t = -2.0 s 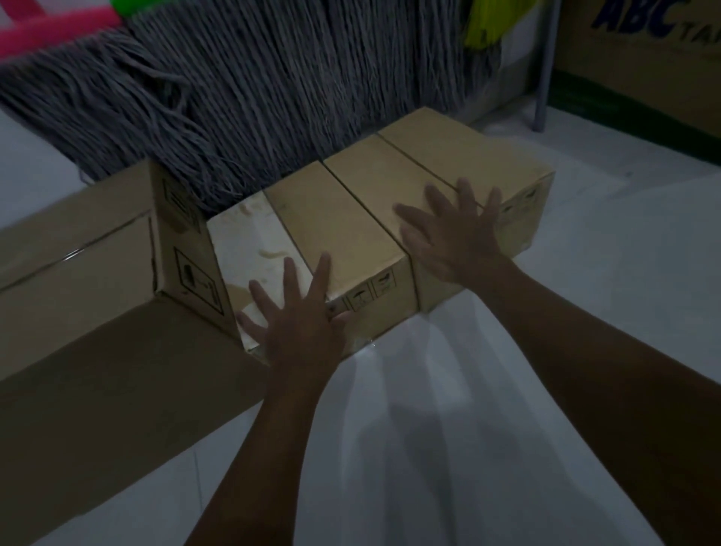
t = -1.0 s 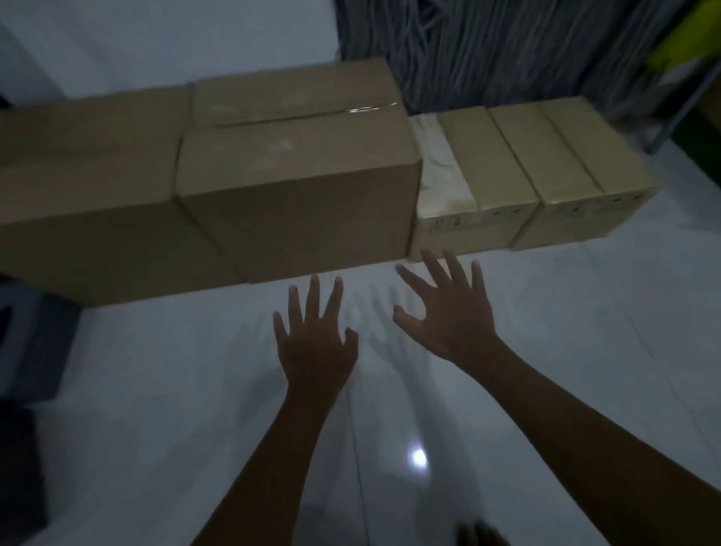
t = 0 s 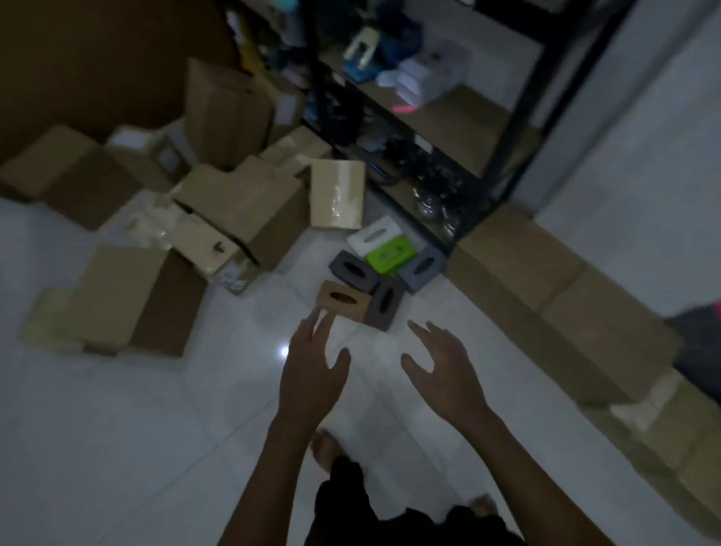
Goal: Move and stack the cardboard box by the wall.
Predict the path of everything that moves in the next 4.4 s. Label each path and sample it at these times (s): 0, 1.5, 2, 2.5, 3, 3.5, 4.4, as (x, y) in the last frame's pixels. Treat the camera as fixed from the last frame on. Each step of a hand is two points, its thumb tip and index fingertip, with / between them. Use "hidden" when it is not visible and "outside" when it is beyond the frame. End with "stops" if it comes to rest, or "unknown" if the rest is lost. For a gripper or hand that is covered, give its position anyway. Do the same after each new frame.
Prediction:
large brown cardboard box marked QUANTITY: 100: (133, 299) (133, 299) (138, 299) (140, 298) (125, 315) (209, 357) (461, 349)
left hand: (345, 348)/(328, 309) (17, 321)/(13, 310) (55, 314)/(49, 309) (60, 306)/(61, 314) (29, 291)/(34, 292) (104, 312)/(113, 295) (475, 267)/(467, 245)
right hand: (403, 357)/(411, 323) (74, 285)/(91, 276) (121, 307)/(132, 307) (126, 310)/(136, 305) (109, 305)/(127, 300) (185, 394)/(223, 377) (544, 407)/(562, 406)

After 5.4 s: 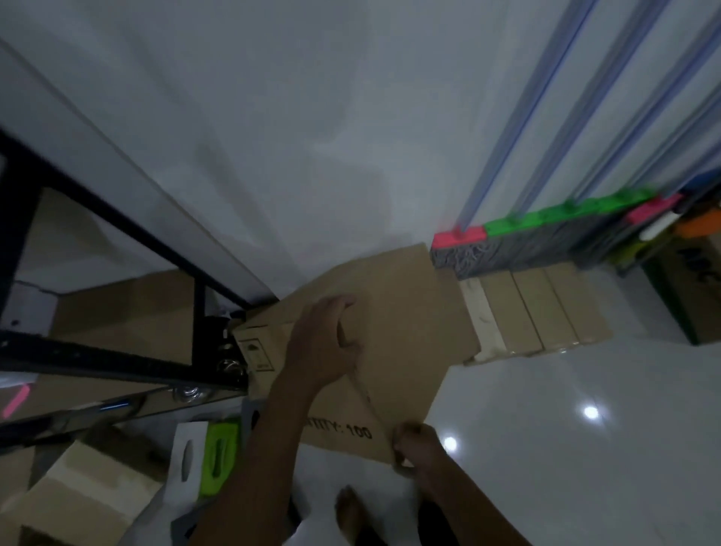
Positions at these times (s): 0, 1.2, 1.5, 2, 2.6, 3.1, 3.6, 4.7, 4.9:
large brown cardboard box marked QUANTITY: 100: (360, 349) (318, 349) (307, 343) (318, 349) (275, 320) (288, 347) stops
left hand: (362, 346)/(356, 303) (261, 388)/(275, 341) (223, 414)/(263, 362) (313, 427)/(285, 387) (252, 386)/(234, 350) (229, 458)/(214, 417) outside outside outside
right hand: (399, 447)/(393, 447) (342, 394)/(343, 330) (324, 391)/(320, 338) (348, 415)/(331, 376) (288, 386)/(277, 344) (246, 467)/(249, 423) outside outside outside

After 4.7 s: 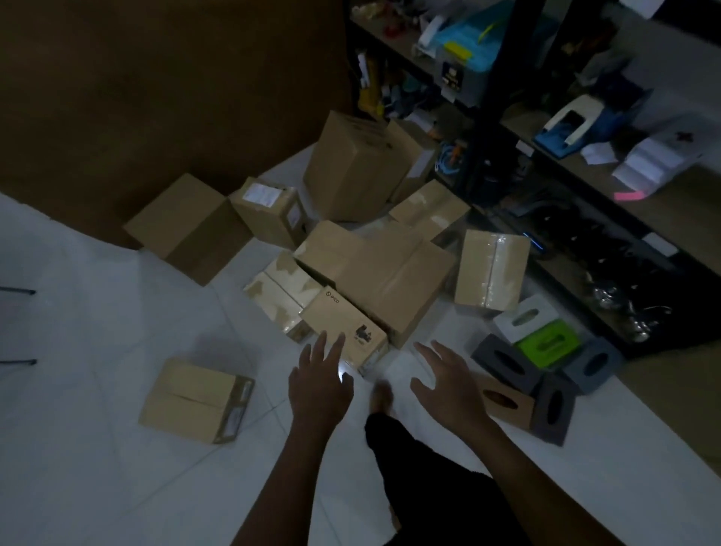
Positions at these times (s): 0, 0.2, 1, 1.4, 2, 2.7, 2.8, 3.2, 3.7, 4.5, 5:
large taped cardboard box marked QUANTITY: 100: (394, 279) (394, 279) (394, 279) (394, 279) (403, 279) (401, 329) (405, 344) (492, 442) outside outside outside
left hand: (349, 371)/(337, 330) (341, 326)/(335, 290) (338, 293)/(346, 274) (344, 295)/(349, 275) (363, 264)/(362, 253) (385, 248)/(374, 239) (394, 259)/(385, 247) (516, 409)/(503, 376) outside outside outside
right hand: (412, 379)/(418, 346) (383, 337)/(393, 314) (382, 322)/(398, 316) (388, 329)/(410, 336) (424, 299)/(417, 306) (463, 321)/(469, 339) (473, 351)/(477, 364) outside outside outside outside

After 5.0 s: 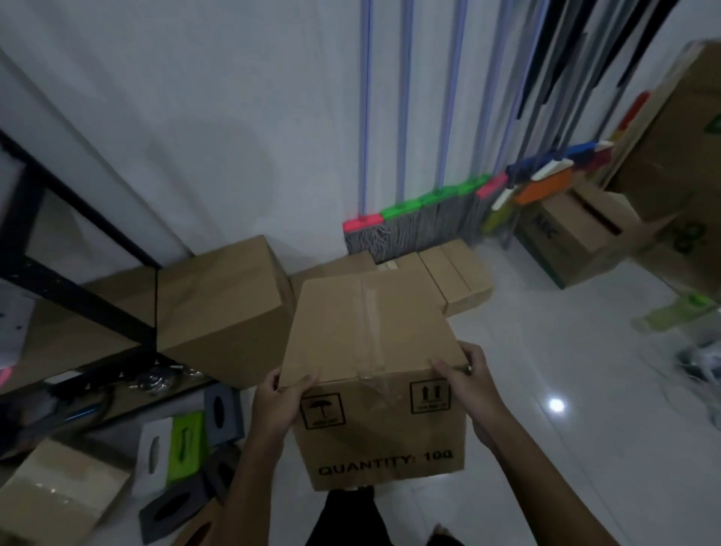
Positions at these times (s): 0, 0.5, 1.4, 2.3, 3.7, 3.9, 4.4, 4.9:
large taped cardboard box marked QUANTITY: 100: (374, 371) (376, 299) (370, 292) (362, 293) (338, 278) stops
left hand: (314, 372)/(300, 367) (315, 271)/(304, 267) (301, 286)/(290, 271) (351, 307)/(323, 272) (309, 301)/(309, 260) (312, 297)/(310, 259) (287, 306)/(283, 278) (256, 324)/(226, 303)
right hand: (433, 358)/(450, 344) (399, 273)/(417, 269) (357, 313)/(366, 318) (375, 305)/(382, 296) (344, 288)/(337, 263) (342, 288)/(336, 261) (329, 282)/(329, 257) (278, 311)/(273, 286)

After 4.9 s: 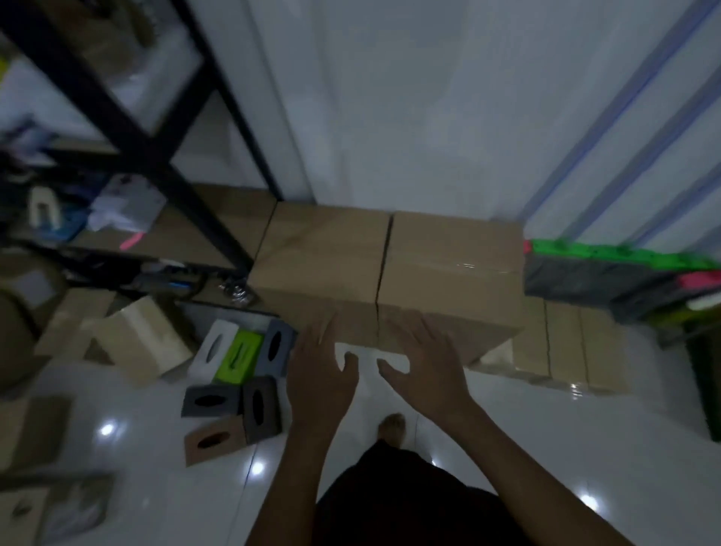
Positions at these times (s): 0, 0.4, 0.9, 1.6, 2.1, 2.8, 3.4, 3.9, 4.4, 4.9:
small PICO cardboard box: (51, 512) (51, 512) (51, 512) (51, 512) (51, 512) (44, 518) outside outside outside outside
left hand: (347, 350)/(328, 309) (221, 494)/(183, 463) outside outside outside outside outside outside outside outside
right hand: (378, 358)/(385, 316) (237, 483)/(237, 419) outside outside outside outside/(16, 520) outside outside outside outside

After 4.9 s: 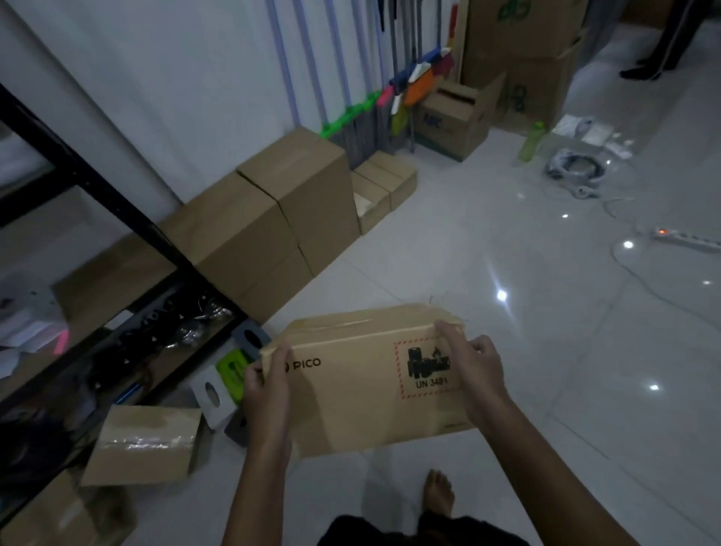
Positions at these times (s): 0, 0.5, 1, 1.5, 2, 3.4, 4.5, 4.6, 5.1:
small PICO cardboard box: (372, 381) (411, 245) (423, 151) (418, 116) (402, 110) (375, 162) (353, 169) (354, 168) (357, 141)
left hand: (282, 347)/(278, 360) (348, 208)/(347, 224) (378, 113)/(373, 130) (386, 96)/(375, 117) (370, 104)/(364, 121) (394, 170)/(389, 184) (384, 168)/(376, 186) (385, 167)/(375, 185) (388, 153)/(370, 153)
right hand: (443, 323)/(459, 351) (467, 179)/(464, 207) (469, 115)/(466, 134) (450, 83)/(451, 99) (419, 71)/(425, 98) (389, 144)/(387, 147) (369, 163)/(357, 157) (370, 163)/(357, 156) (383, 144)/(367, 143)

